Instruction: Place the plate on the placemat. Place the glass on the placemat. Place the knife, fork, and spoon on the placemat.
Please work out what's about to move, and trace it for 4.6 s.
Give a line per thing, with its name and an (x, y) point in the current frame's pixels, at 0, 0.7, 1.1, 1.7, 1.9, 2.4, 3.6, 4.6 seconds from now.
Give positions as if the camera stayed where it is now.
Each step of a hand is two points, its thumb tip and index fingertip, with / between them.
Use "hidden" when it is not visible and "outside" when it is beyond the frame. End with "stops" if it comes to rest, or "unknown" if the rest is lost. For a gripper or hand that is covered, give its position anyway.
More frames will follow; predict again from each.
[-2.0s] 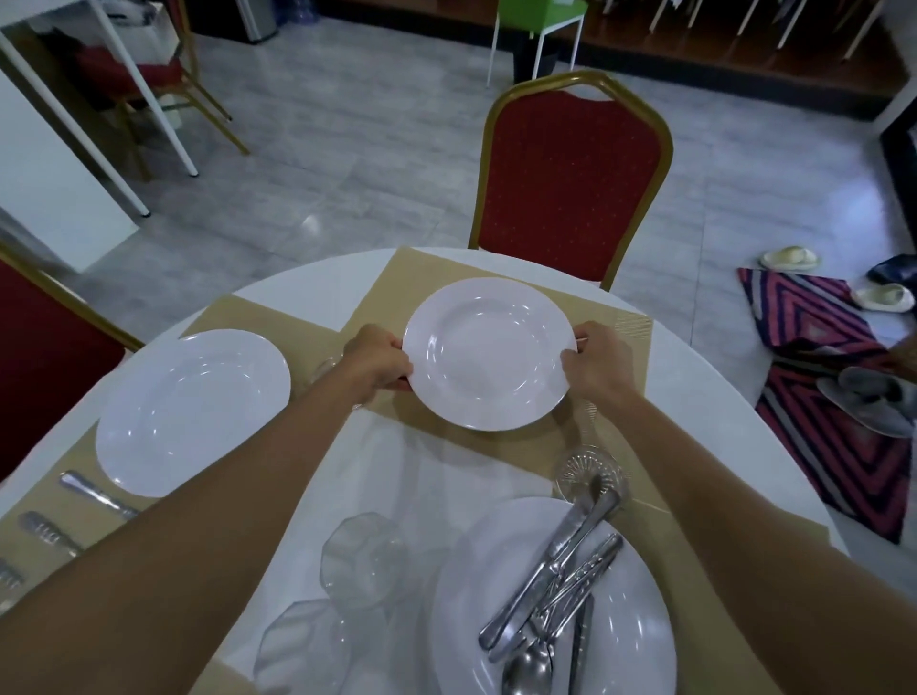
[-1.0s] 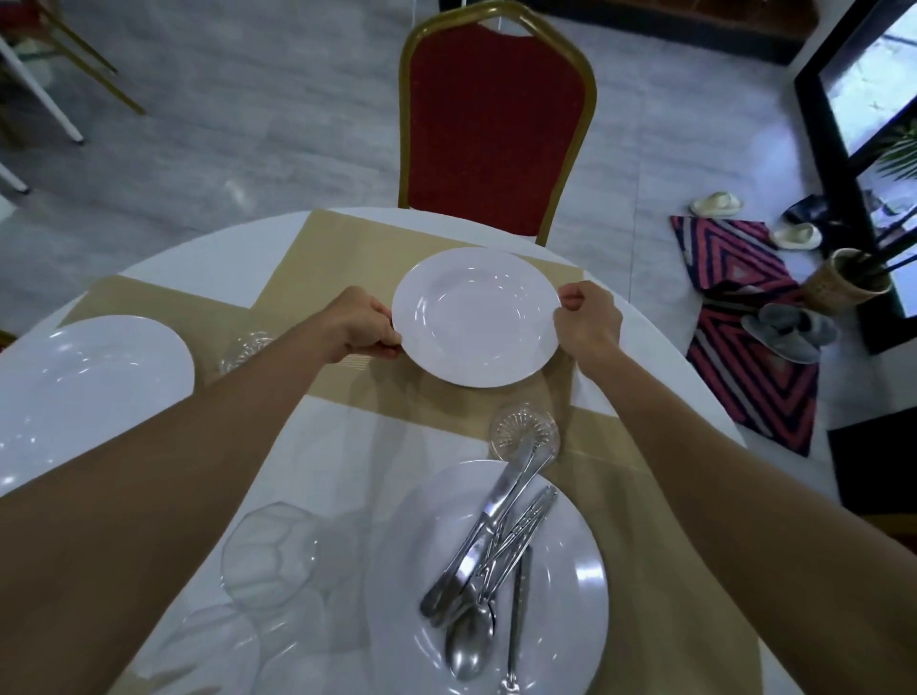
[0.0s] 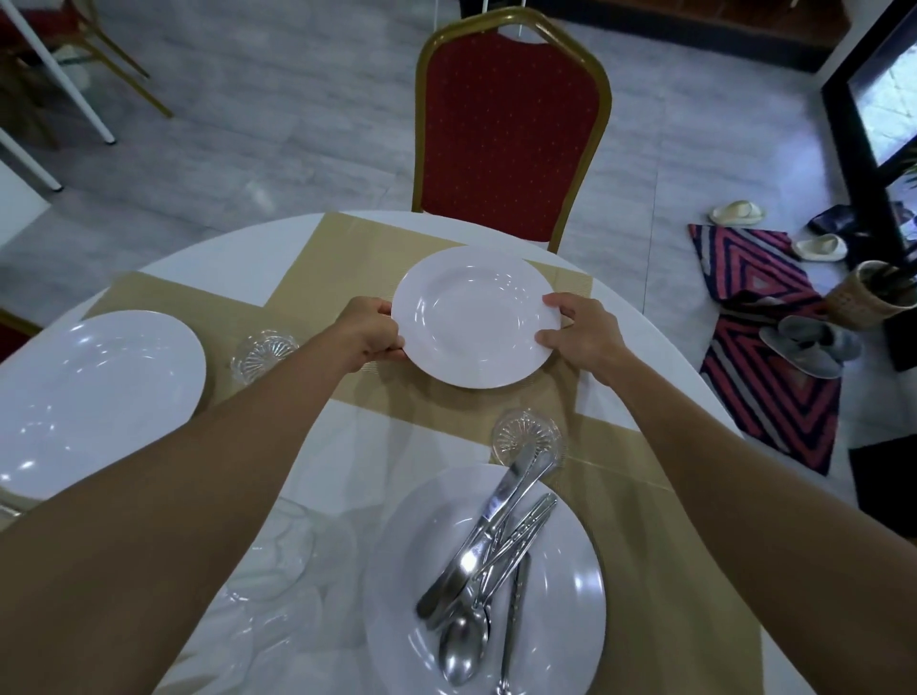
tall clear glass: (279, 559) (279, 559) (279, 559) (299, 528) (293, 486) (226, 314) (238, 329) (238, 329)
left hand: (394, 347)/(406, 319) (336, 396)/(339, 366) (265, 570)/(256, 459) (255, 581)/(239, 542) (233, 531)/(254, 487) (162, 328)/(189, 287) (127, 349)/(128, 289) (455, 588)/(458, 554)
right hand: (538, 335)/(548, 297) (412, 435)/(417, 388) (301, 608)/(300, 508) (269, 612)/(286, 497) (263, 564)/(293, 459) (185, 339)/(232, 271) (208, 354)/(265, 277) (521, 609)/(509, 589)

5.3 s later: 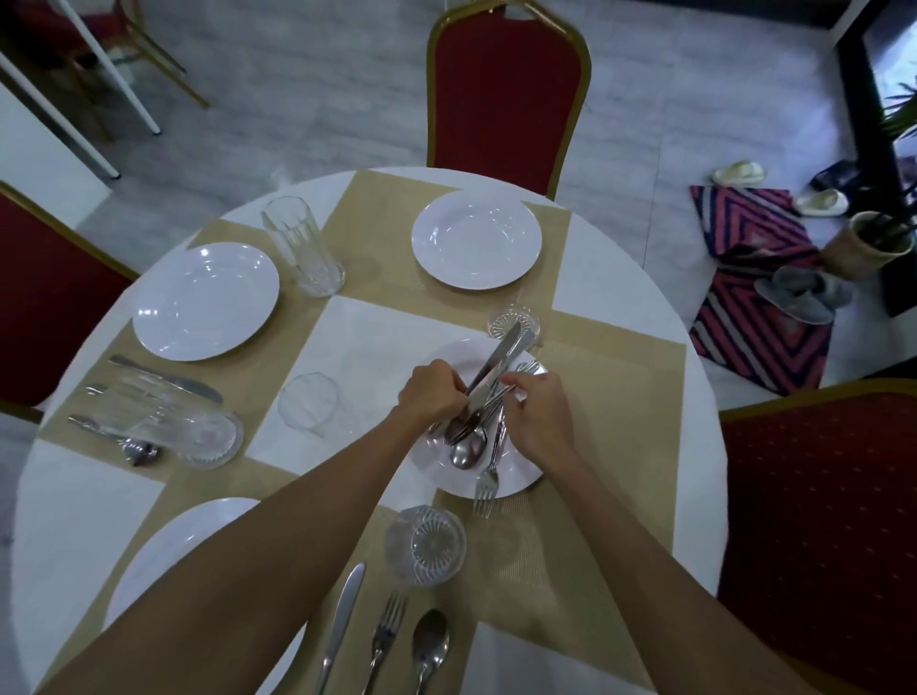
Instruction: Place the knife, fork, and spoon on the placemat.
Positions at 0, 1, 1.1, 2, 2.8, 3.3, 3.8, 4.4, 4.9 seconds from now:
silver table knife: (489, 368) (453, 325) (451, 330) (442, 308) (405, 259) (392, 236) (398, 229) stops
left hand: (464, 408)/(469, 403) (443, 332)/(446, 327) (447, 337)/(449, 324) (448, 297)/(452, 292) (409, 243)/(410, 241) (396, 224)/(398, 220) (404, 217)/(403, 220) stops
right hand: (509, 393)/(499, 378) (482, 371)/(477, 377) (483, 361)/(477, 370) (507, 342)/(499, 351) (426, 212)/(423, 227) (429, 205)/(420, 205) (426, 179)/(415, 183) (418, 188)/(413, 198) (424, 186)/(427, 200)

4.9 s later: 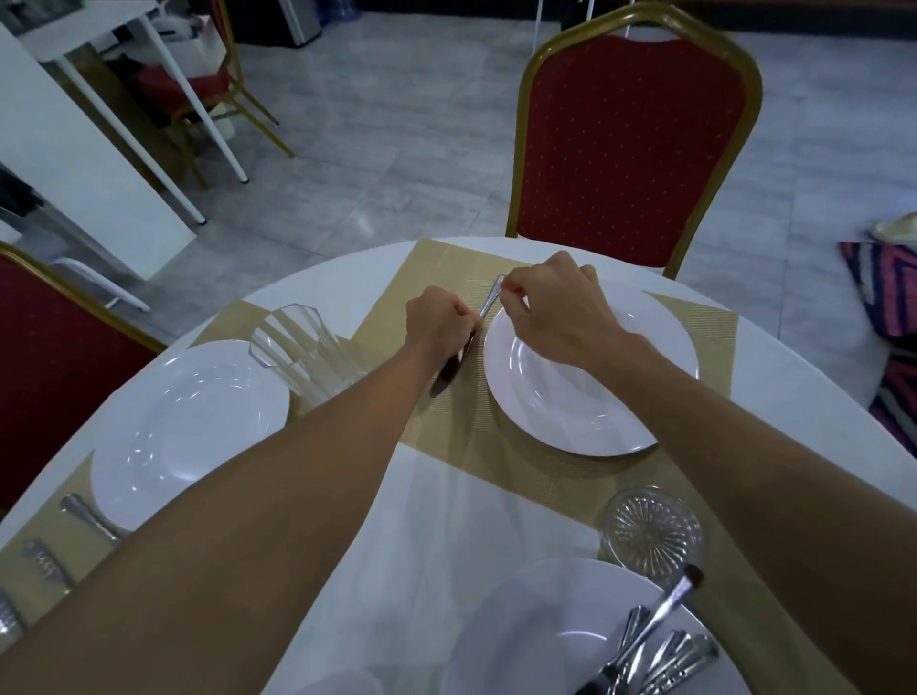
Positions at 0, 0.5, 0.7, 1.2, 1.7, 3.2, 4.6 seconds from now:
silver spoon: hidden hidden hidden hidden outside outside (410, 312)
silver fork: hidden hidden hidden hidden hidden outside (485, 262)
left hand: (472, 317)/(472, 331) (481, 403)/(493, 402) (528, 600)/(527, 599) outside outside (560, 678)/(555, 665) (418, 319)/(420, 307)
right hand: (513, 283)/(515, 300) (567, 445)/(556, 452) outside outside outside outside (482, 270)/(490, 284)

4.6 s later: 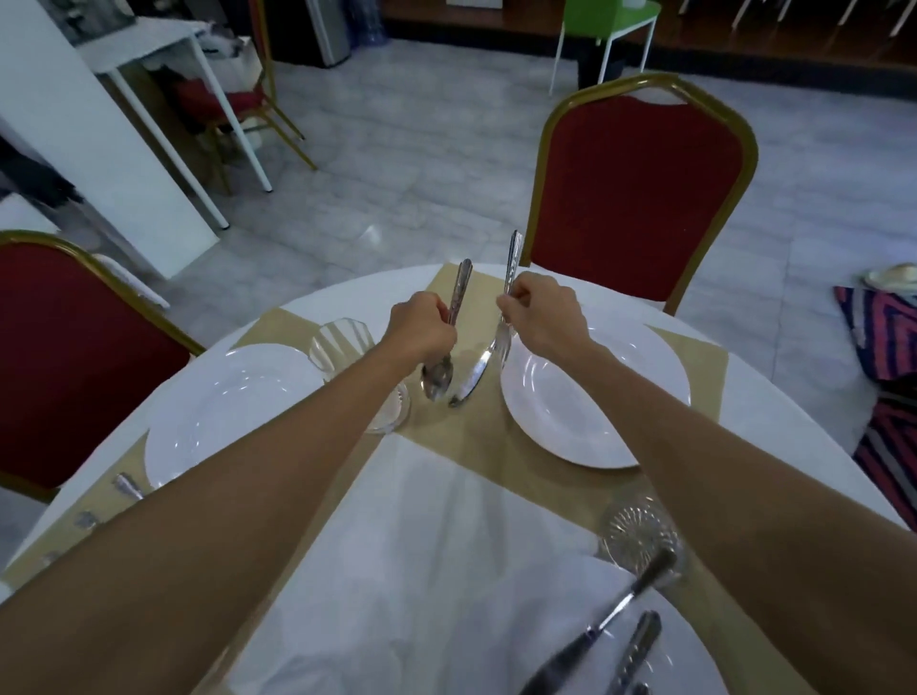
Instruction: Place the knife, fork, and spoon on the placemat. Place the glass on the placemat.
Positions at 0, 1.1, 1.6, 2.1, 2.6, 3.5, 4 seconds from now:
silver spoon: (449, 330) (442, 315) stops
silver fork: (509, 291) (469, 334) (466, 343) (472, 320) (471, 321) (460, 337) (460, 337)
left hand: (446, 335)/(447, 325) (432, 319)/(433, 306) (441, 309)/(440, 301) (464, 332)/(461, 333) (463, 336)/(450, 345) (520, 430)/(529, 445) (573, 663)/(577, 631)
right hand: (504, 296)/(510, 309) (477, 331)/(478, 329) (479, 319)/(483, 322) (513, 302)/(520, 294) (525, 302)/(534, 298) (552, 431)/(547, 437) outside

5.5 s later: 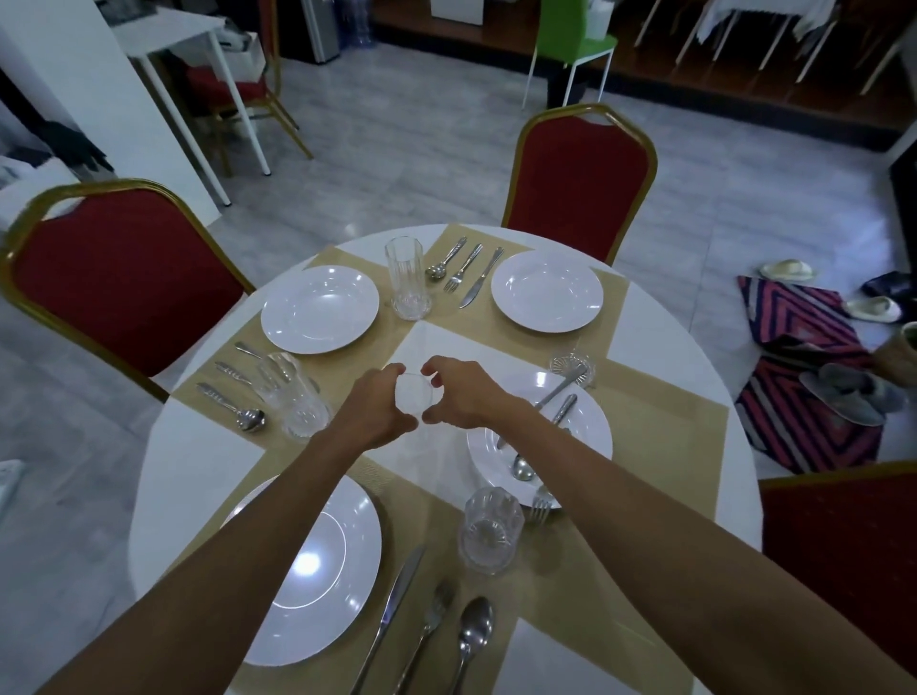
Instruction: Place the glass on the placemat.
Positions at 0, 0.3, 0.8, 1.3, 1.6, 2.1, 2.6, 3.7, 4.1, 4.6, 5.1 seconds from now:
bunch of knife, fork and spoon: (543, 427) (543, 427) (537, 443) (541, 441) (536, 450) (533, 438) (521, 411) (512, 427) (515, 439) (523, 442) (529, 447)
left hand: (419, 423)/(399, 367) (439, 404)/(431, 363) (480, 446)/(483, 430) (482, 451)/(482, 442) (486, 451)/(489, 442) (497, 436)/(500, 439) (537, 415)/(529, 426) (526, 431)/(524, 433) (529, 447)/(526, 454) (529, 467)/(527, 461) (514, 458)/(504, 455)
right hand: (422, 419)/(426, 371) (510, 444)/(497, 411) (558, 446)/(538, 430) (560, 426)/(543, 417) (560, 429)/(551, 430) (570, 443)/(567, 445) (530, 433)/(541, 438) (536, 433)/(537, 442) (534, 451)/(532, 462) (539, 451)/(534, 458) (535, 420)/(530, 420)

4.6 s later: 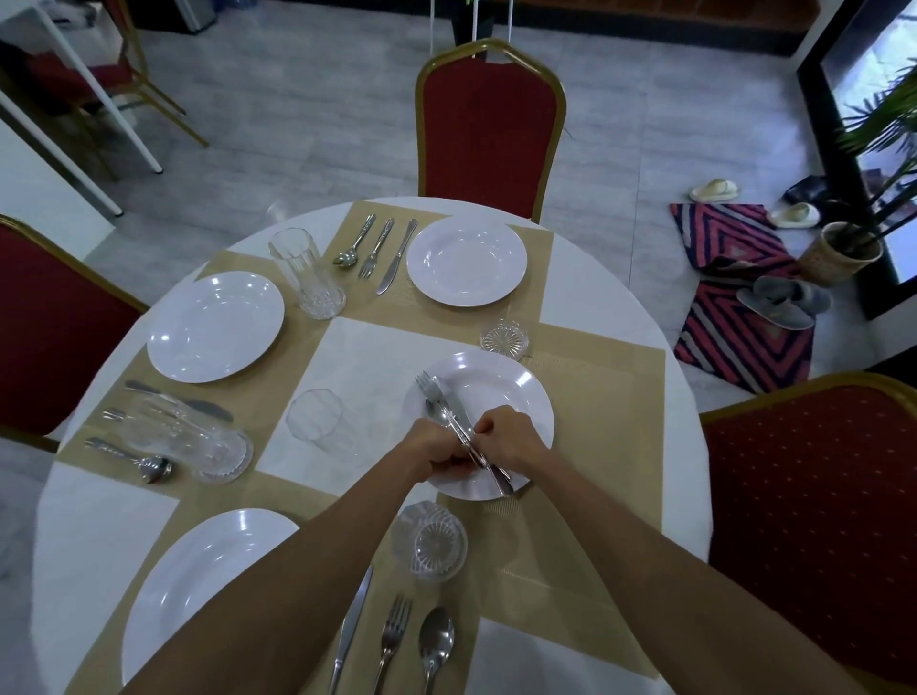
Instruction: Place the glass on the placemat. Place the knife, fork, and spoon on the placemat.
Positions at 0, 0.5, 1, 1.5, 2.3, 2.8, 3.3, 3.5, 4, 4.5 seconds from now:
tall clear glass: (322, 420) (322, 420) (322, 420) (343, 378) (513, 306) stops
bunch of knife, fork and spoon: (463, 431) (470, 435) (470, 435) (470, 435) (470, 435) (470, 435) (470, 435) (464, 430) (453, 432) (448, 421)
left hand: (469, 459)/(468, 452) (448, 457)/(439, 454) (292, 405)/(288, 366) (320, 402)/(328, 372) (494, 312)/(498, 275) (484, 328)/(490, 292) (444, 435)/(448, 438) (445, 444)/(443, 455) (468, 425)/(454, 443) (456, 421)/(453, 427)
right hand: (478, 439)/(474, 448) (466, 410)/(462, 410) (338, 448)/(336, 388) (343, 413)/(351, 366) (502, 314)/(522, 285) (504, 322)/(529, 288) (486, 418)/(493, 420) (466, 437)/(477, 425) (465, 438)/(452, 437) (492, 425)/(492, 425)

